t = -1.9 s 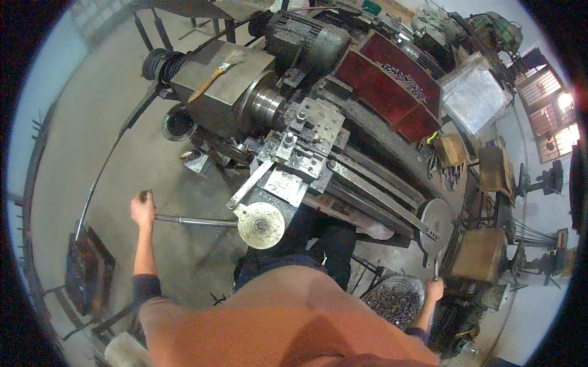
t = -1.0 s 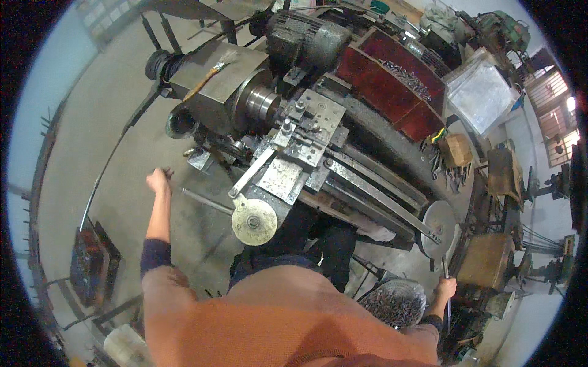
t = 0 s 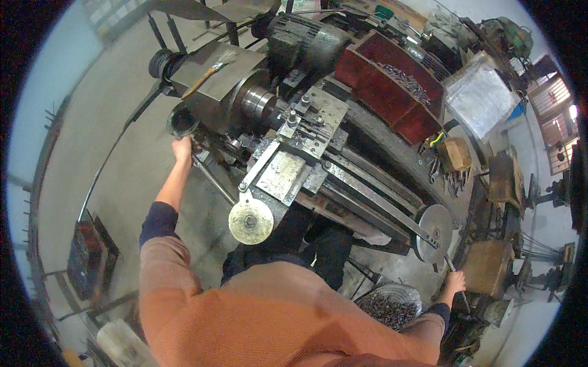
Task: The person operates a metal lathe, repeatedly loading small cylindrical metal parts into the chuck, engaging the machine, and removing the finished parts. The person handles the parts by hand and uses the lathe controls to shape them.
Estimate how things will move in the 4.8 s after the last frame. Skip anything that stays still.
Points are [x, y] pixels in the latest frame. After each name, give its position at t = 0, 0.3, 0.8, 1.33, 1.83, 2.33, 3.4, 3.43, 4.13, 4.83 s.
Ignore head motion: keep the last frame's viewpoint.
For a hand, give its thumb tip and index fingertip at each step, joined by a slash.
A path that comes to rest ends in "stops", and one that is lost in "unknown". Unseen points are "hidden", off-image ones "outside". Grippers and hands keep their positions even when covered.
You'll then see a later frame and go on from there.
long steel collet lever: [116, 145] [116, 145] [116, 145] [116, 140] [131, 165] [136, 158] stops
small cylindrical metal part: hidden hidden hidden [281, 113] [271, 106] hidden hidden hidden hidden hidden
small cylindrical metal part: hidden hidden hidden hidden hidden hidden [404, 299] [405, 299] [354, 206] [279, 111]
left hand: [188, 137]/[190, 138] [180, 141]/[178, 143] [197, 153]/[192, 150] [133, 134]/[128, 130] [135, 174]/[125, 175] [203, 152]/[199, 140] [219, 151]/[219, 140] [220, 152]/[219, 141] [343, 206]/[334, 200] [182, 127]/[182, 112]
right hand: [452, 274]/[457, 275] [435, 276]/[449, 274] [410, 279]/[418, 275] [348, 138]/[348, 116] [278, 120]/[282, 111] [384, 162]/[391, 137] [387, 307]/[392, 303] [388, 306]/[393, 302] [350, 241]/[351, 215] [286, 124]/[286, 114]

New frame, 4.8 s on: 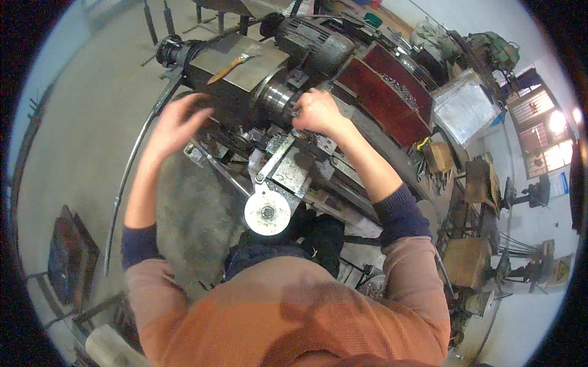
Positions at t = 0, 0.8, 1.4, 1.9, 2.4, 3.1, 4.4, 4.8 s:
steel cross-slide lever on brass disc: [221, 169] [221, 169] [221, 169] [221, 169] [219, 170] [215, 167] [193, 204] [197, 205]
steel carriage lever on grey disc: [445, 275] [445, 275] [445, 275] [442, 260] [421, 281] [414, 279] [426, 278] [444, 274]
long steel collet lever: [130, 165] [106, 143] [120, 120] stops
lathe carriage with tool block: [320, 139] [320, 139] [320, 139] [320, 139] [326, 124] [323, 120] [307, 134] [322, 135]
left hand: [209, 112]/[208, 98] [97, 155]/[97, 153] [184, 150]/[179, 143] [173, 149]/[169, 140] [192, 125]/[190, 126] [186, 126]/[186, 128] [139, 191]/[137, 192] [164, 157]/[158, 152]
right hand: [303, 121]/[301, 112] [300, 117]/[293, 107] [358, 146]/[357, 127] [435, 248]/[441, 242] [415, 281]/[419, 283] [408, 280]/[414, 282] [419, 276]/[425, 280] [433, 265]/[444, 265]

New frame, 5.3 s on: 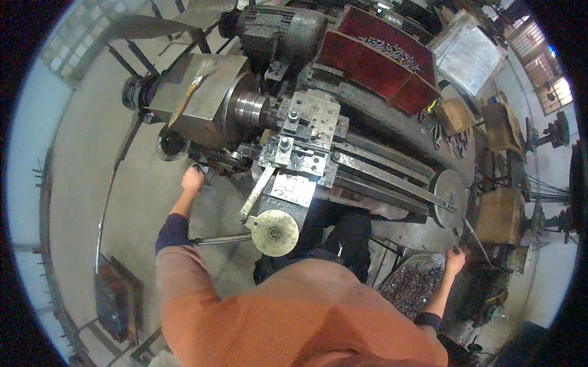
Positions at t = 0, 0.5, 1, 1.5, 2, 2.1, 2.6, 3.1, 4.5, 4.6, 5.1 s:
steel carriage lever on grey disc: [479, 242] [479, 242] [479, 242] [479, 242] [479, 242] [479, 242] hidden hidden [475, 226] [484, 246] [453, 256]
long steel collet lever: [113, 179] [113, 179] [139, 228] [115, 276] [115, 276] [115, 276] [115, 276] [113, 245] [113, 199] stops
small cylindrical metal part: [273, 114] [273, 114] [261, 111] [249, 125] [255, 138] [249, 135] [270, 107] [271, 111] hidden hidden hidden
left hand: [199, 172]/[196, 174] [155, 173]/[151, 168] [146, 222]/[135, 229] [234, 128]/[252, 131] [252, 138]/[256, 138] [245, 140]/[249, 139] [127, 219]/[121, 217] [142, 225]/[136, 227] [169, 208]/[164, 201] [169, 216]/[166, 213] [158, 214]/[157, 214]
right hand: [450, 248]/[457, 245] [389, 125]/[389, 105] [268, 122]/[269, 115] [282, 151]/[256, 138] [277, 157]/[264, 145] [273, 146]/[258, 137] [275, 114]/[277, 110] [274, 115]/[280, 111] [472, 218]/[476, 213] [471, 232]/[474, 230] [448, 259]/[452, 259]

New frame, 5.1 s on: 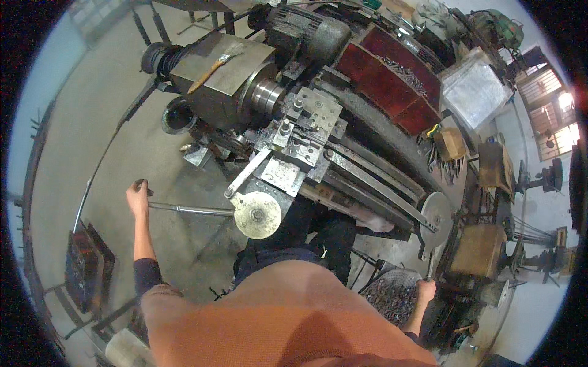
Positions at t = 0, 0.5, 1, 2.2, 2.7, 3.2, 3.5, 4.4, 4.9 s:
steel cross-slide lever on brass disc: [187, 208] [184, 206] [213, 172] [202, 165] stops
steel carriage lever on grey disc: [429, 279] [430, 275] [437, 277] [457, 268] stops
long steel collet lever: [110, 142] [110, 142] [110, 142] [110, 142] [110, 142] [105, 141] [113, 172] [137, 162] [137, 162]
lathe carriage with tool block: [306, 130] [308, 127] [315, 115] stops
small cylindrical metal part: hidden hidden hidden hidden hidden [283, 104] [271, 99] [357, 223] [365, 219]
left hand: [144, 180]/[144, 180] [136, 183]/[137, 182] [181, 134]/[183, 137] [182, 155]/[176, 151] [189, 157]/[185, 156] [114, 136]/[108, 132] [126, 168]/[115, 169] [348, 227]/[354, 220] [356, 219]/[358, 215]
right hand: [423, 282]/[427, 282] [426, 278]/[431, 280] [432, 274]/[436, 277] [411, 270]/[424, 264] [419, 254]/[425, 247] [305, 121]/[303, 108] [276, 114]/[276, 109] [356, 252]/[349, 231] [368, 249]/[355, 227]

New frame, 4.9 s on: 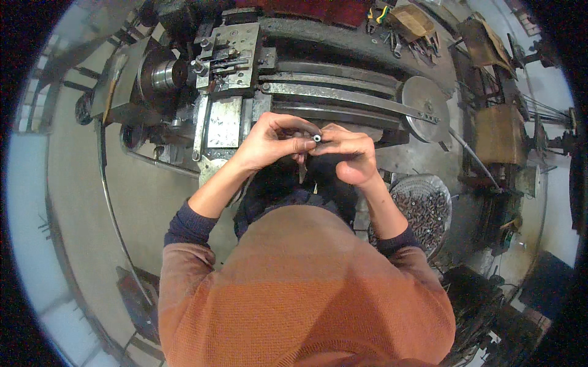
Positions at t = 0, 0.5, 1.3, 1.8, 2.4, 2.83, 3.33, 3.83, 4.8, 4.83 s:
long steel collet lever: [107, 197] [107, 197] [107, 197] [107, 197] [107, 197] [107, 197] [107, 197] [114, 224] [90, 194] [90, 192]
small cylindrical metal part: hidden hidden hidden [409, 190] [387, 147] [288, 116] [194, 66] [195, 67] [199, 69] [199, 69]
left hand: [313, 142]/[317, 135] [180, 138]/[180, 128] [176, 137]/[174, 127] [174, 136]/[172, 132] [202, 127]/[200, 113] [285, 126]/[278, 125] [116, 136]/[118, 131] [122, 220]/[119, 225] [95, 205]/[91, 204] [96, 200]/[92, 199]
right hand: [338, 173]/[318, 151] [344, 16]/[336, 1] [420, 205]/[426, 200] [406, 194]/[410, 193] [385, 179]/[386, 153] [305, 151]/[289, 130] [208, 75]/[202, 66] [204, 75]/[200, 69] [207, 73]/[198, 65] [207, 72]/[197, 64]

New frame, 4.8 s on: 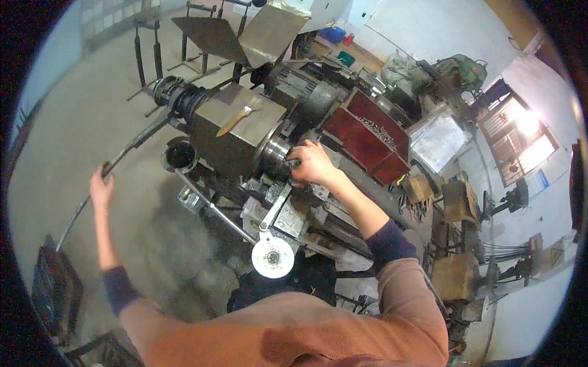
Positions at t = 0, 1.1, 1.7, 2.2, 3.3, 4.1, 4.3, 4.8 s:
steel cross-slide lever on brass disc: [213, 207] [216, 216] [218, 219] [211, 214] [192, 252] stops
steel carriage lever on grey disc: hidden [432, 291] [410, 301] [414, 298] [416, 297] [436, 287] stops
lathe carriage with tool block: [314, 190] [313, 171] [318, 172] [316, 170] [311, 183] [305, 183] stops
left hand: [105, 176]/[100, 170] [183, 168]/[179, 176] [185, 173]/[183, 174] [180, 172]/[178, 174] [136, 234]/[133, 233] [178, 196]/[172, 192] [192, 196]/[186, 196] [172, 181]/[166, 175]
right hand: [298, 170]/[292, 158] [421, 287]/[427, 284] [404, 302]/[408, 305] [408, 300]/[414, 300] [411, 298]/[416, 301] [389, 301]/[399, 296] [391, 300]/[397, 296] [381, 204]/[386, 191]

